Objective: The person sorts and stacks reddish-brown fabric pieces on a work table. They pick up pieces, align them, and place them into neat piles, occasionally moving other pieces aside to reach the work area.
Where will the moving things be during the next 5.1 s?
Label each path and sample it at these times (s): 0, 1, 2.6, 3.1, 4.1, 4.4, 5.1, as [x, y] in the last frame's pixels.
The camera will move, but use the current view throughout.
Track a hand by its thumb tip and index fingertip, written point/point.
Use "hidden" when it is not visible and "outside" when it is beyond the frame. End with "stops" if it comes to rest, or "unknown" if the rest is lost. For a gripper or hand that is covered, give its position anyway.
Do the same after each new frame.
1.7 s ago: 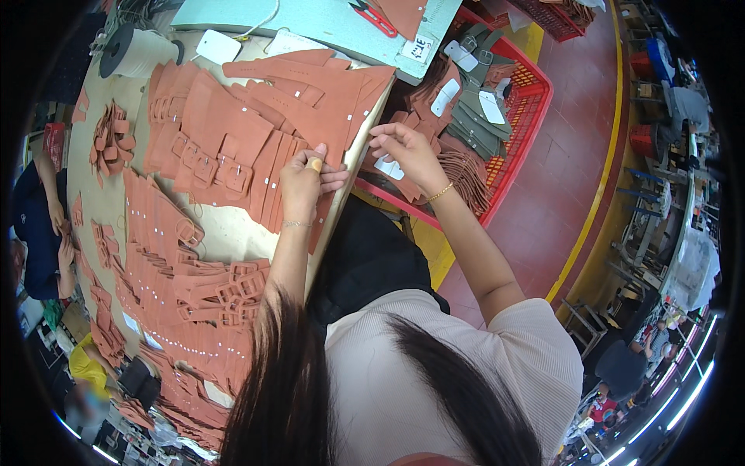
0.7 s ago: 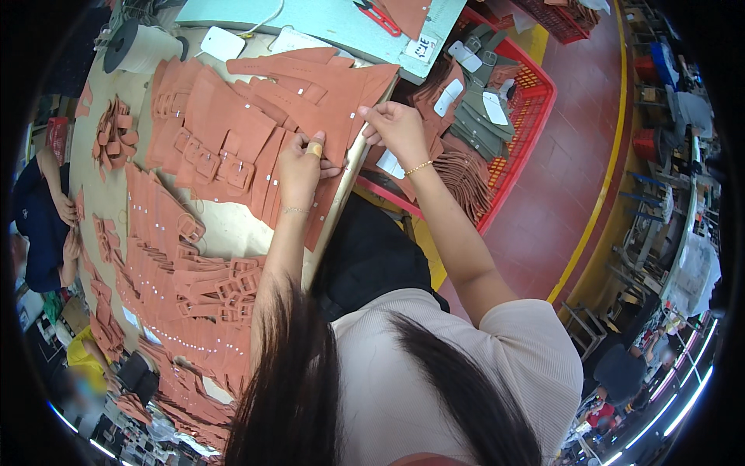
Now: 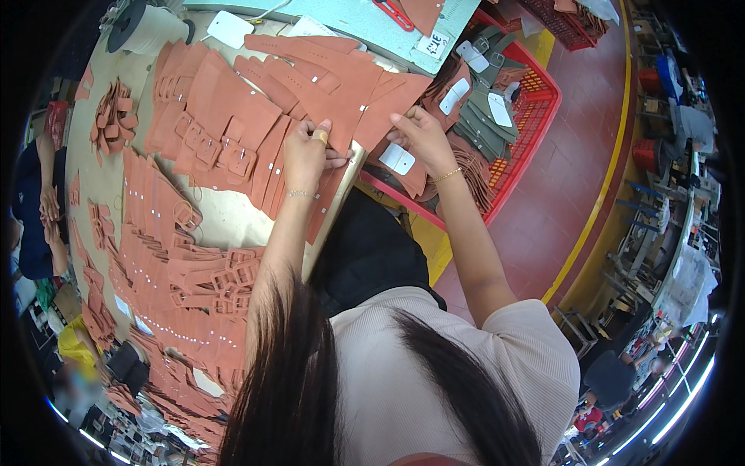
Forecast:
reddish-brown two-strap fabric piece: [387, 101] [385, 102] [374, 67] [372, 64] [338, 86] [351, 80] [356, 79]
reddish-brown two-strap fabric piece: [340, 103] [339, 106] [326, 107] [327, 107] [311, 106] [327, 110] [323, 116]
left hand: [328, 119]/[327, 133] [290, 106]/[323, 126] [276, 94]/[310, 100] [314, 105]/[309, 101] [301, 105]/[314, 101] [307, 106]/[314, 101] [307, 108]/[315, 101]
right hand: [392, 115]/[394, 119] [381, 147]/[383, 125] [426, 63]/[392, 74] [389, 73]/[384, 72] [369, 92]/[360, 91] [382, 69]/[380, 65] [375, 87]/[375, 76]

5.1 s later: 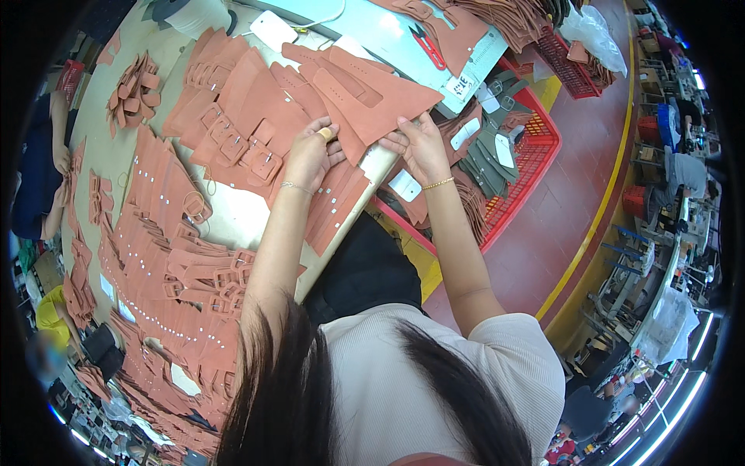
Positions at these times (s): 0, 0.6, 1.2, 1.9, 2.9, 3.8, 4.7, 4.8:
reddish-brown two-strap fabric piece: [384, 105] [406, 99] [408, 96] [256, 252] [268, 289] [289, 299] [301, 300] [301, 299]
reddish-brown two-strap fabric piece: [347, 135] [357, 132] [360, 130] [254, 300] hidden [263, 308] [275, 322] [274, 322]
left hand: [334, 124]/[342, 119] [341, 131]/[335, 117] [347, 137]/[340, 111] [260, 339]/[234, 308] unknown
right hand: [400, 116]/[401, 106] [423, 107]/[426, 103] [421, 106]/[423, 95] [279, 258]/[248, 231] [283, 286]/[274, 281] [303, 293]/[289, 290] [318, 301]/[305, 296] [317, 301]/[305, 297]

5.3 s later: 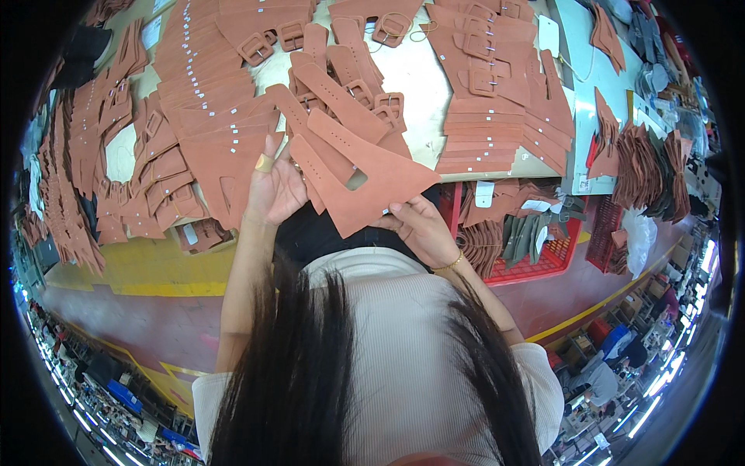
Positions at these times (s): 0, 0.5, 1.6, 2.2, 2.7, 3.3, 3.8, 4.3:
reddish-brown two-strap fabric piece: [375, 190] [375, 189] [344, 139] [344, 140] [336, 132] [471, 45] [558, 100] [552, 90]
reddish-brown two-strap fabric piece: [317, 186] [318, 189] [319, 190] [320, 192] [306, 174] [313, 140] [305, 141] [255, 102]
left hand: [267, 136]/[311, 127] [264, 135]/[309, 125] [288, 145]/[313, 132] [320, 154]/[325, 139] [308, 153]/[317, 139] [289, 152]/[296, 145] [275, 164]/[291, 165] [231, 127]/[233, 99]
right hand: [395, 202]/[379, 189] [395, 200]/[380, 188] [365, 149]/[355, 144] [357, 163]/[363, 151] [373, 142]/[393, 125] [516, 77]/[526, 75] [567, 111]/[579, 114] outside

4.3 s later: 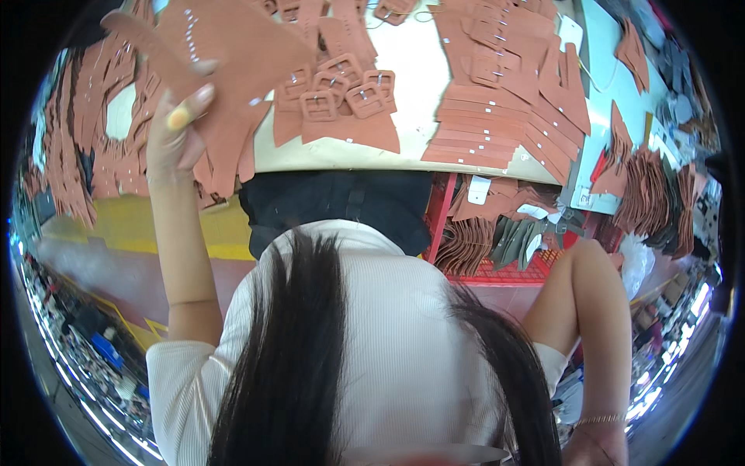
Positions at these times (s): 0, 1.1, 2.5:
reddish-brown two-strap fabric piece: [239, 70] [353, 137] [343, 166]
left hand: [211, 93]/[219, 66] [321, 160]/[337, 134] [324, 172]/[330, 150]
right hand: outside outside [363, 94]/[371, 71]

